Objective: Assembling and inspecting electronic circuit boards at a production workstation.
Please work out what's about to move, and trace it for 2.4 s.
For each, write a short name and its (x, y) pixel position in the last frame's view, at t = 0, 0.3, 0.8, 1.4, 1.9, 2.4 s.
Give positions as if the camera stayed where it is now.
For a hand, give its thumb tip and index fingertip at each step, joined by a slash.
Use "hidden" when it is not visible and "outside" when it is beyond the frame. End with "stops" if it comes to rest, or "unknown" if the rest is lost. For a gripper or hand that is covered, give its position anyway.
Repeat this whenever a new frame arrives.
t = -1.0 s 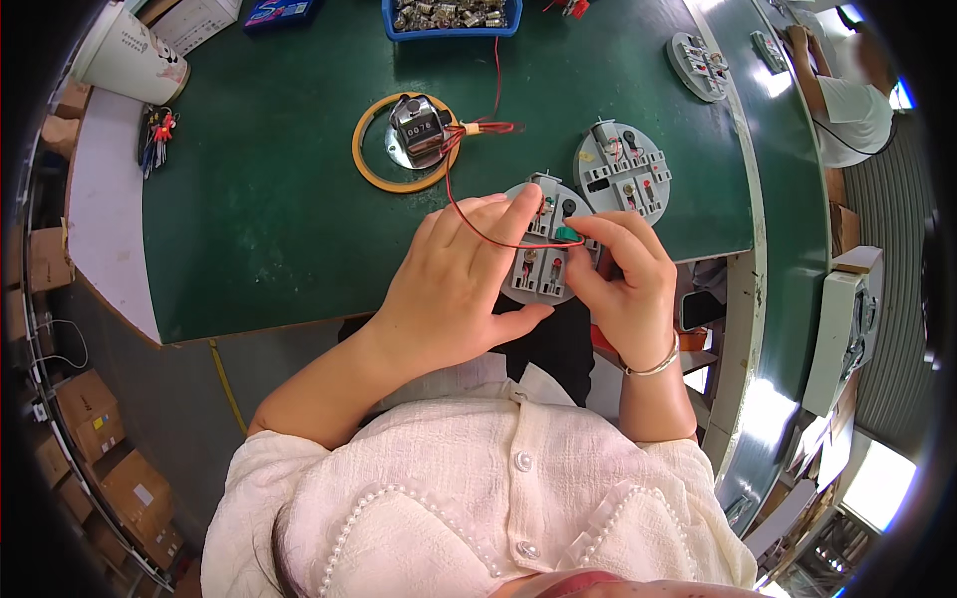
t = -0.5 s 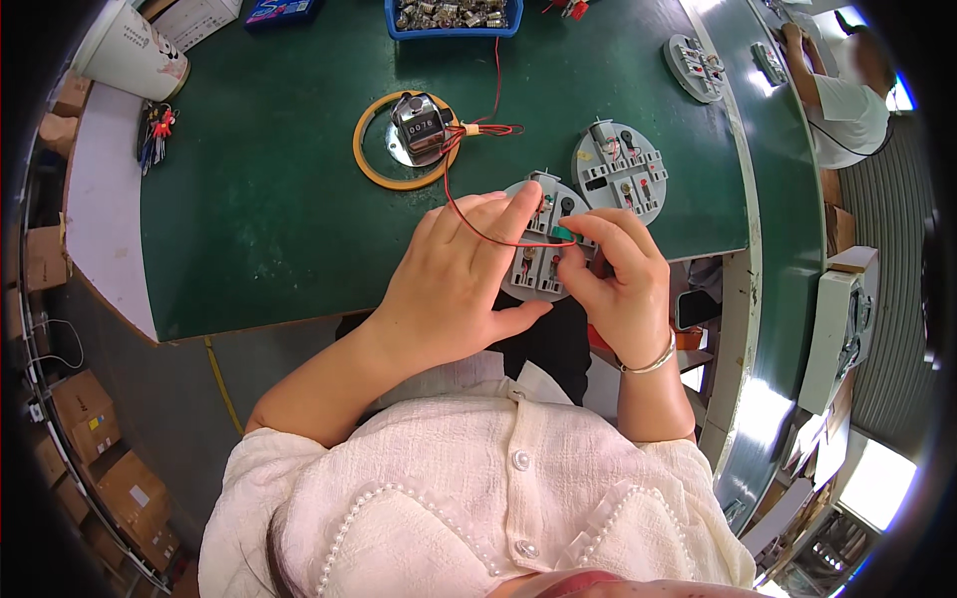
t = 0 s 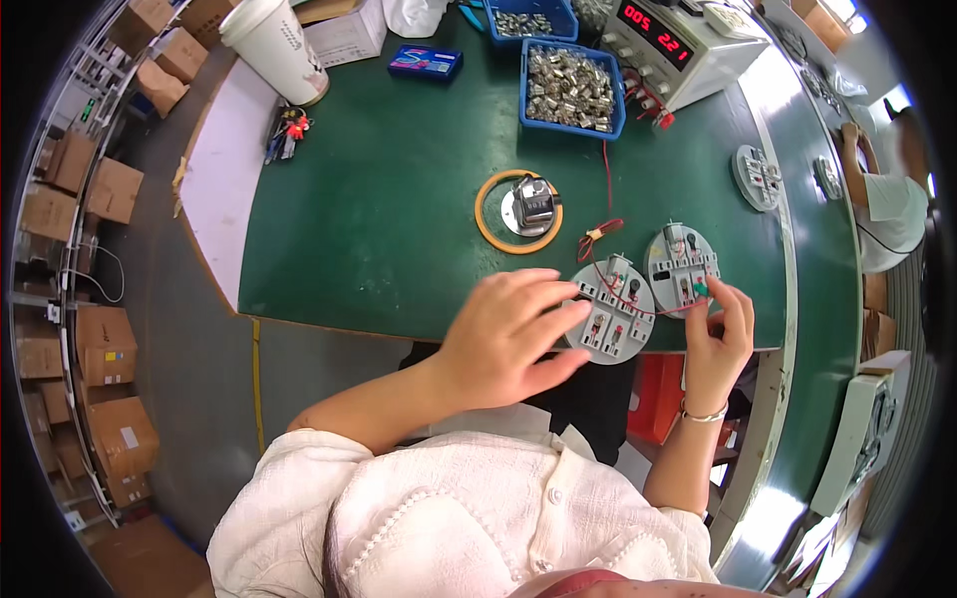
yellow tape roll: (517, 211) (517, 211) (530, 191) (575, 254) (591, 282) (612, 308)
left hand: (573, 346)/(582, 294) (489, 256)/(489, 232) (525, 255)/(533, 240) (534, 253)/(555, 260) (530, 220)/(563, 239) (549, 251)/(580, 265)
right hand: (704, 301)/(709, 277) (703, 314)/(708, 283) (698, 336)/(702, 316) (640, 353)/(634, 337) (629, 357)/(632, 331) (631, 354)/(650, 319)

